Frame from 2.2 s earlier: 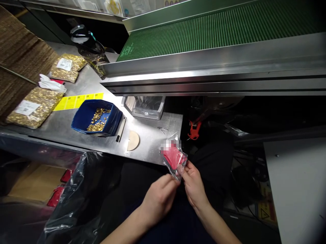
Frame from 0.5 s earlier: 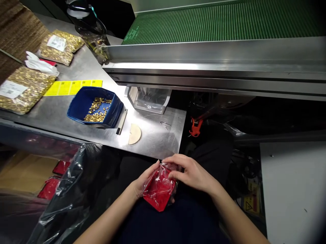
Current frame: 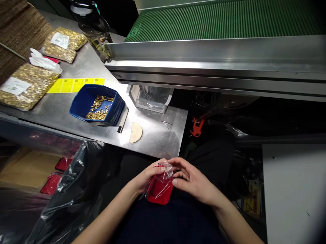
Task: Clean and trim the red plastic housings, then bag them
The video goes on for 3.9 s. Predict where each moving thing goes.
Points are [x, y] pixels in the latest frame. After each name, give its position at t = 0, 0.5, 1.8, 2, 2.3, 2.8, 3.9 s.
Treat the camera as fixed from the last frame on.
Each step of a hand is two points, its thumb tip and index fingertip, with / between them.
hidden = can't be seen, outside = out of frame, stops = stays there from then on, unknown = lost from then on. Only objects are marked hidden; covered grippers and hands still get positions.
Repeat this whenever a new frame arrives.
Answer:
red housing in clear plastic bag: [160, 186] [164, 185] [168, 186] [160, 192] [151, 181] [171, 178] [165, 200]
left hand: [165, 169]/[170, 167] [174, 174]/[174, 171] [163, 197]/[169, 168] [153, 170]/[166, 175] [148, 145]/[166, 152] [162, 204]/[175, 215] [168, 227]/[167, 200]
right hand: [171, 183]/[167, 162] [171, 164]/[173, 168] [178, 198]/[190, 207] [166, 209]/[173, 214] [155, 200]/[157, 201] [175, 166]/[176, 175] [165, 201]/[170, 193]

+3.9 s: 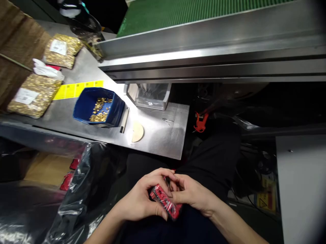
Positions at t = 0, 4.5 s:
left hand: [169, 227]/[168, 199] [109, 133]/[120, 134]
right hand: [166, 200]/[172, 192] [143, 146]/[142, 144]

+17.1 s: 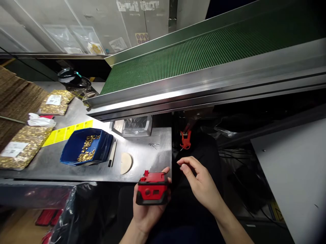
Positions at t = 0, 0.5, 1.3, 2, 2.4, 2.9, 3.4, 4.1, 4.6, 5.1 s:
red plastic housing with black rim: [152, 189] [153, 180] [163, 185] [164, 189] [176, 177] [171, 193] outside outside outside outside
left hand: [148, 178]/[165, 171] [154, 174]/[167, 170] [154, 211]/[159, 165] [154, 216]/[159, 167] [156, 185]/[161, 162] unknown
right hand: [182, 166]/[177, 165] [181, 171]/[175, 167] [174, 218]/[174, 169] [170, 219]/[171, 173] [188, 171]/[172, 173] [182, 184]/[163, 193] [181, 194]/[176, 204] [179, 202]/[172, 225] [184, 195]/[178, 216] [185, 195]/[182, 216]

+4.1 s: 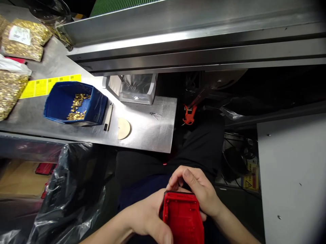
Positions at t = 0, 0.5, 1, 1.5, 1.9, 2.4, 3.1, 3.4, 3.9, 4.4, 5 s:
red plastic housing with black rim: [183, 218] [181, 212] [180, 211] [180, 211] [180, 211] [180, 209] [149, 206] [145, 206] [149, 201] [152, 206] [154, 200]
small metal clippers: [155, 115] [155, 115] [155, 115] [155, 115] [155, 115] [155, 115] [155, 115] [157, 118] [151, 175] [151, 184] [161, 175]
left hand: outside/[205, 218] [171, 236]/[199, 210] [171, 230]/[196, 202] [170, 231]/[195, 199] [169, 229]/[194, 199] [169, 225]/[192, 198] [134, 201]/[160, 173] [133, 207]/[157, 172] [140, 207]/[162, 170] [154, 214]/[165, 175] [152, 203]/[170, 173]
right hand: [182, 169]/[171, 188] [187, 164]/[178, 181] [188, 164]/[181, 181] [190, 164]/[182, 181] [190, 163]/[185, 180] [192, 163]/[183, 178] [157, 123]/[157, 117] [157, 123]/[157, 121] [157, 180]/[153, 174] [157, 190]/[153, 186] [167, 180]/[161, 176]

